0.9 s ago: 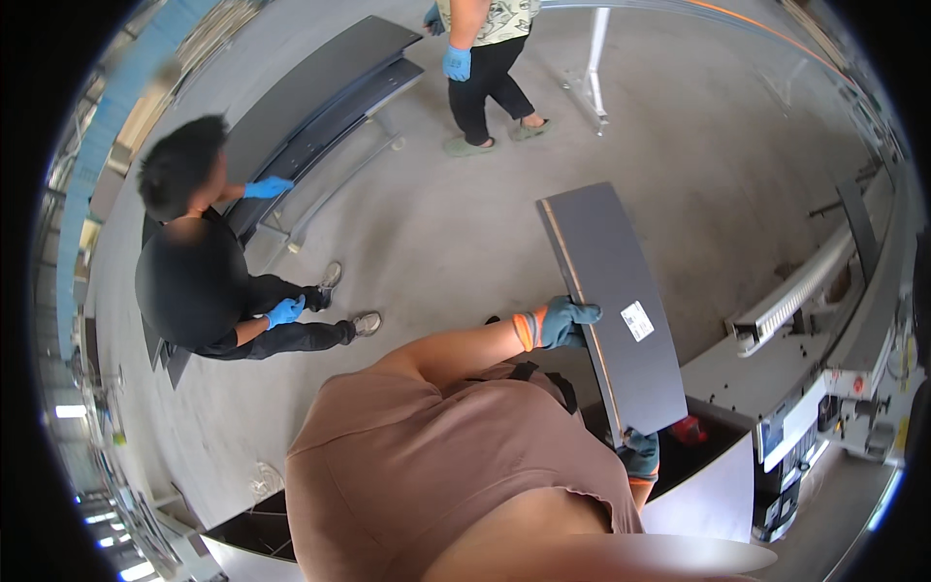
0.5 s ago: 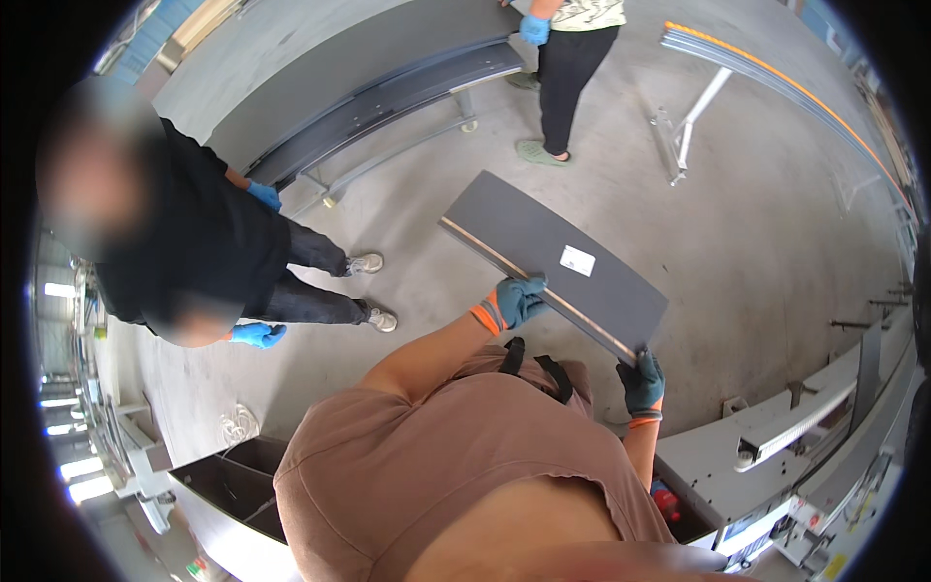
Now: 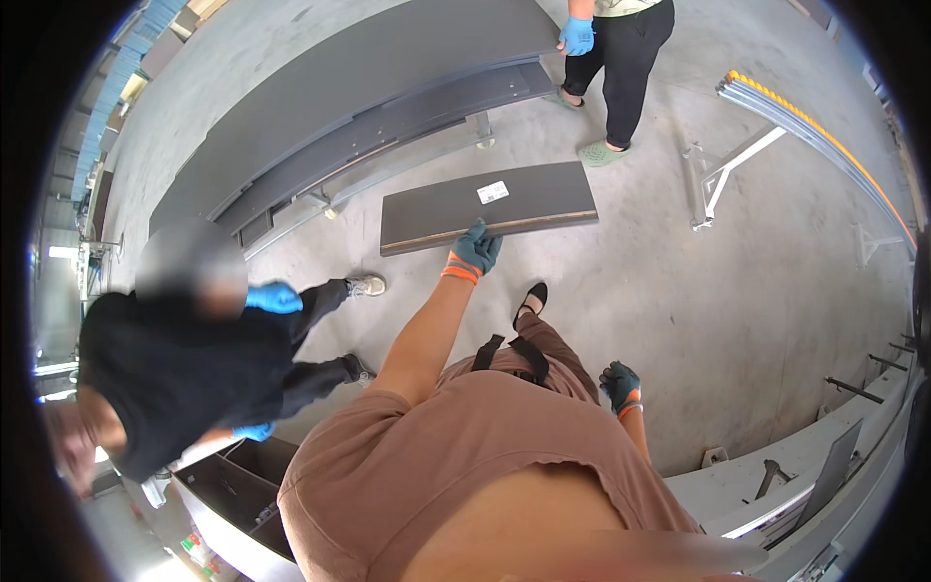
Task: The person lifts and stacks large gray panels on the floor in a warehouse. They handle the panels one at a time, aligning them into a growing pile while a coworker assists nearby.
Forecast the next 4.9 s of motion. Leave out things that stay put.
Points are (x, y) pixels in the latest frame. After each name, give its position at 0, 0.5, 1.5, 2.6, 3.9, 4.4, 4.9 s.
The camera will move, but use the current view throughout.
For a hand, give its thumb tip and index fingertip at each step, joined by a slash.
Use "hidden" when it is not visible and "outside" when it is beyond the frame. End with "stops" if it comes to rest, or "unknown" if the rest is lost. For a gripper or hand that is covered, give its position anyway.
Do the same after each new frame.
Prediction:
small gray panel with white label: (489, 204) (476, 115) (469, 105) (461, 93) (461, 93) hidden hidden
left hand: (480, 219)/(479, 217) (470, 133)/(470, 134) (461, 119)/(468, 124) (432, 233)/(431, 236) (264, 345)/(264, 341) (233, 323)/(232, 323) (229, 342)/(231, 342)
right hand: (613, 360)/(609, 362) (603, 301)/(600, 303) (519, 304)/(517, 308) (416, 396)/(410, 396) (302, 429)/(299, 428) (271, 423)/(274, 423) (274, 429)/(277, 429)

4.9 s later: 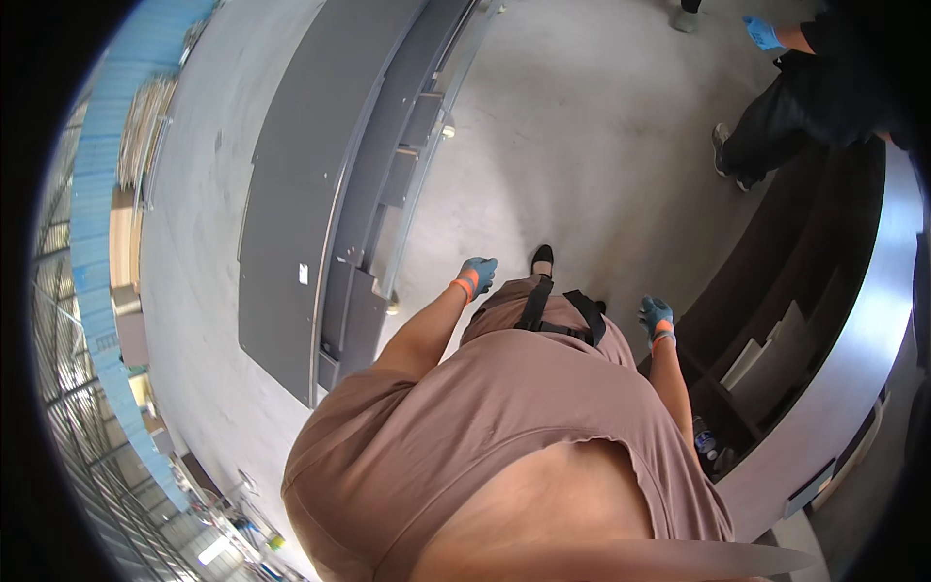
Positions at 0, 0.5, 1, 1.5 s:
left hand: (497, 260)/(496, 266) (534, 294)/(533, 302) (530, 311)/(527, 318) (511, 336)/(510, 342)
right hand: (644, 295)/(642, 299) (664, 355)/(663, 361) (667, 334)/(666, 338) (637, 352)/(636, 353)

